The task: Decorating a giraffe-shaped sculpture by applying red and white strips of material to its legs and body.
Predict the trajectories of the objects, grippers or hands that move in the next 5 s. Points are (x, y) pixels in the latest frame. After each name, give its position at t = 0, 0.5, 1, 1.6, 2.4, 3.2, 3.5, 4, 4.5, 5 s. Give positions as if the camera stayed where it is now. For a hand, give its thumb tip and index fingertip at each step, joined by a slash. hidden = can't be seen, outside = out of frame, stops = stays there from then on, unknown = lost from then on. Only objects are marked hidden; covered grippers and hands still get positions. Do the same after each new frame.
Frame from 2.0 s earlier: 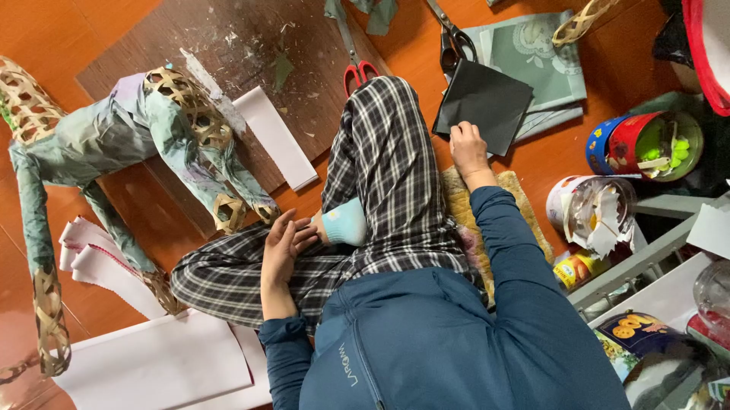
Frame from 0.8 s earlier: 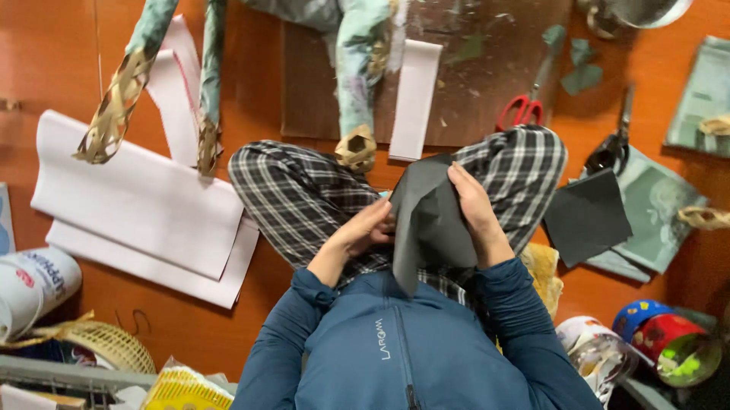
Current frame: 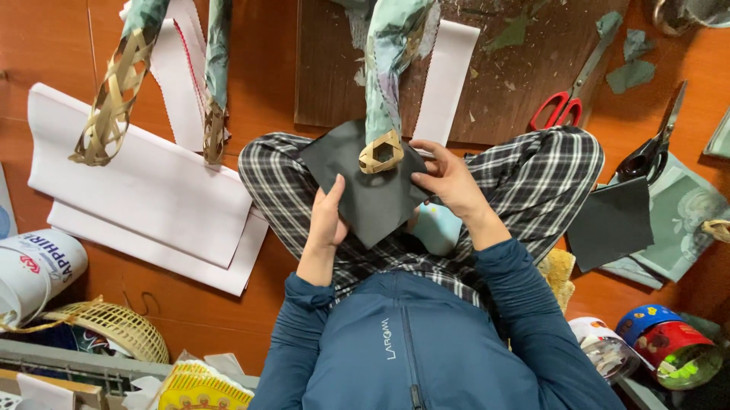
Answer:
black paper square: (367, 188) (368, 178) (357, 152) (381, 156) (404, 160) (400, 165) (400, 168) (400, 180) (396, 171) (393, 170)
paper-covered bamboo animal sculpture: (382, 40) (382, 40) (382, 40) outside outside outside outside outside outside outside
red and white paper strip: (445, 82) (445, 82) (445, 82) (445, 82) (445, 82) (445, 82) (445, 82) (445, 82) (445, 82) (462, 81)
left hand: (337, 178)/(342, 166) (330, 166)/(352, 159) (373, 179)/(354, 154) (382, 129)/(360, 109) (406, 129)/(382, 82) (419, 139)/(399, 99) (423, 143)/(393, 99) (417, 153)/(408, 116) (409, 141)/(395, 127) (409, 140)/(398, 117)
right hand: (410, 177)/(412, 139) (436, 179)/(457, 111) (388, 148)/(393, 149) (389, 136)/(400, 118) (438, 174)/(441, 173) (410, 148)/(418, 148) (422, 157)/(440, 125) (400, 145)/(406, 147) (448, 143)/(450, 137) (463, 137)/(462, 134)

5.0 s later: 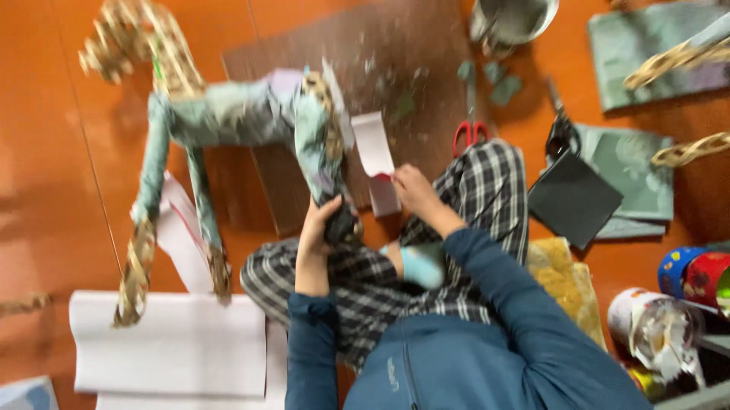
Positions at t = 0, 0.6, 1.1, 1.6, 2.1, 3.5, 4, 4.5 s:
black paper square: (339, 222) (330, 206) (320, 189) stops
paper-covered bamboo animal sculpture: (237, 112) (230, 97) stops
red and white paper strip: (373, 146) (408, 189) (332, 253) (540, 262) (490, 233) (442, 224) (433, 221) (450, 222)
red and white paper strip: (384, 198) hidden hidden hidden hidden (558, 240) (563, 249) (624, 244)
metal glue pot: (513, 16) (513, 16) (513, 16) (513, 16) (513, 16) (441, 22) (432, 39) (432, 39)
thin glue stick with white tip: hidden hidden hidden hidden hidden (434, 62) (432, 73) (426, 44)
left hand: (343, 197)/(332, 187) (374, 207)/(345, 166) (213, 260)/(241, 217) (415, 212)/(408, 212) (395, 209)/(373, 182) (379, 209)/(379, 207) (373, 214)/(375, 197) (381, 204)/(381, 198)
right hand: (392, 181)/(392, 180) (415, 206)/(406, 200) (412, 241)/(404, 237) (600, 234)/(607, 235) (458, 68)/(454, 69) (475, 60)/(457, 70) (456, 114)/(471, 94) (430, 59)/(437, 59)

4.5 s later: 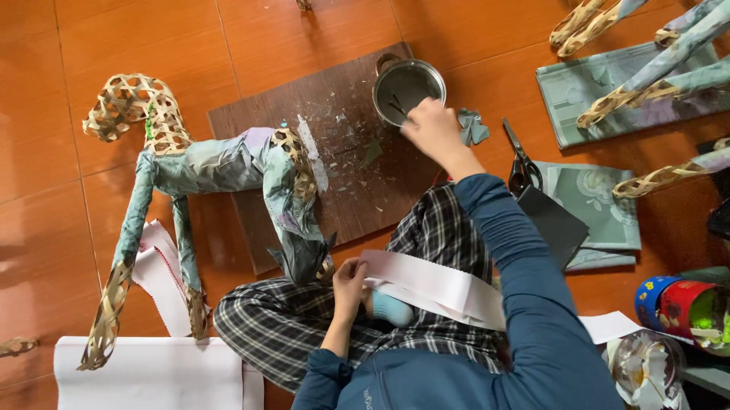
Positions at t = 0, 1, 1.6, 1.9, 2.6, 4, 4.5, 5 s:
black paper square: (302, 259) (302, 259) (302, 259) (302, 259) (302, 259) (302, 259) (302, 279) (290, 276)
paper-covered bamboo animal sculpture: (214, 164) (214, 164) (214, 164) (214, 164) (214, 164) (214, 164) (222, 192) (218, 196)
red and white paper strip: (433, 285) (421, 238) (427, 245) (412, 254) (367, 265) (384, 249) (385, 248) (377, 245)
red and white paper strip: (599, 328) (430, 319) stops
thin glue stick with white tip: (401, 110) (396, 214) (426, 126) (438, 117) stops
left hand: (365, 264)/(366, 257) (345, 213)/(342, 198) (364, 244)/(354, 212) (367, 266)/(369, 259) (275, 298)/(277, 293) (298, 271)/(291, 272) (296, 270)/(295, 269) (317, 278)/(298, 266)
right hand: (406, 125)/(413, 124) (451, 237)/(431, 225) (449, 162)/(439, 152) (416, 257)/(403, 278) (354, 266)/(347, 282) (334, 272)/(335, 253) (335, 281)/(337, 252) (325, 254)/(328, 247)

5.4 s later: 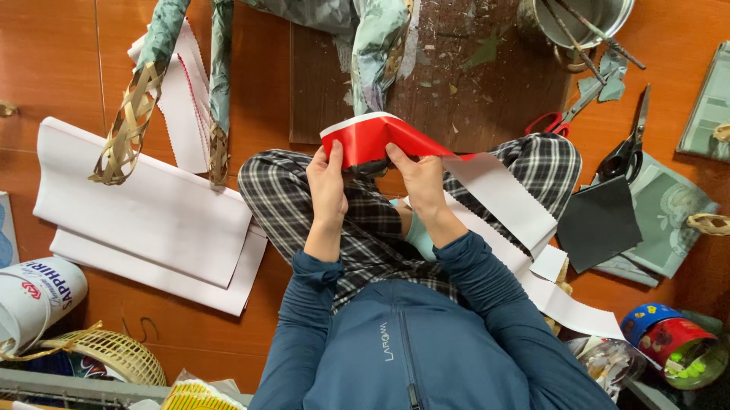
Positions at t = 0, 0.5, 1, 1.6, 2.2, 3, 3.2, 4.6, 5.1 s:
black paper square: (367, 169) (375, 166) (399, 168) (428, 185) (418, 183) (391, 174) hidden hidden (366, 178)
paper-covered bamboo animal sculpture: (306, 11) outside outside outside outside (296, 0) outside (283, 0) (286, 1)
red and white paper strip: (456, 159) (455, 157) (461, 157) (476, 169) (471, 169) (520, 102) (517, 124) (311, 46) (418, 122)
left hand: (334, 141)/(340, 139) (341, 139)/(342, 135) (350, 123)/(337, 118) (382, 126)/(382, 121) (391, 131)/(382, 125) (393, 149)/(379, 135) (401, 149)/(385, 132) (383, 88)/(397, 81) (387, 144)/(368, 124)
right hand: (386, 152)/(396, 141) (376, 135)/(389, 131) (394, 124)/(381, 137) (399, 123)/(405, 155) (403, 132)/(410, 124) (544, 133)/(516, 144) (386, 170)/(403, 125) (368, 154)/(383, 119) (391, 134)/(404, 125)

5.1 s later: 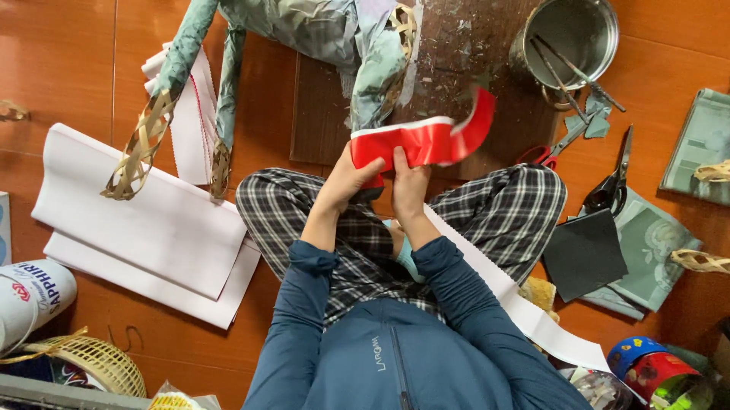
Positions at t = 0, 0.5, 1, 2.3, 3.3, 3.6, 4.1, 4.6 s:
black paper square: (367, 195) (372, 195) (381, 194) (367, 208) stops
red and white paper strip: (420, 141) (412, 128) (393, 148) (430, 143) (346, 136) (409, 125) (397, 137) (393, 137)
left hand: (389, 161)/(371, 140) (390, 164)/(372, 150) (375, 162)/(351, 128) (396, 159)/(359, 126) (322, 93)/(272, 65) (432, 153)/(439, 91) (386, 140)/(378, 131) (394, 146)/(358, 110)
right hand: (392, 150)/(405, 142) (392, 161)/(387, 144) (356, 129)/(361, 131) (394, 149)/(390, 156) (350, 148)/(395, 113) (383, 139)/(397, 132) (412, 129)/(411, 136) (457, 130)/(475, 132)

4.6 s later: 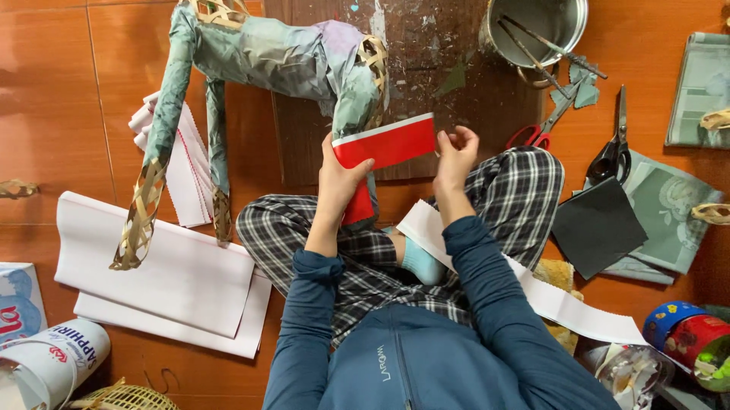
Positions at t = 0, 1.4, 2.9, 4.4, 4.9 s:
black paper square: (362, 223) (368, 226) (390, 239) stops
paper-covered bamboo animal sculpture: (274, 57) (280, 53) (300, 77) stops
red and white paper strip: (374, 150) (359, 172) (388, 173) (395, 182) (381, 179)
thin glue stick with white tip: (554, 47) (554, 47) (494, 163) (388, 179) (593, 44)
left hand: (376, 160)/(336, 130) (336, 136)/(270, 107) (359, 139)/(356, 117) (379, 158)/(357, 109) (356, 143)/(330, 107)
right hand: (441, 130)/(459, 128) (362, 101)/(337, 109) (509, 169)/(499, 153) (444, 192)/(429, 181) (602, 77)/(603, 57)

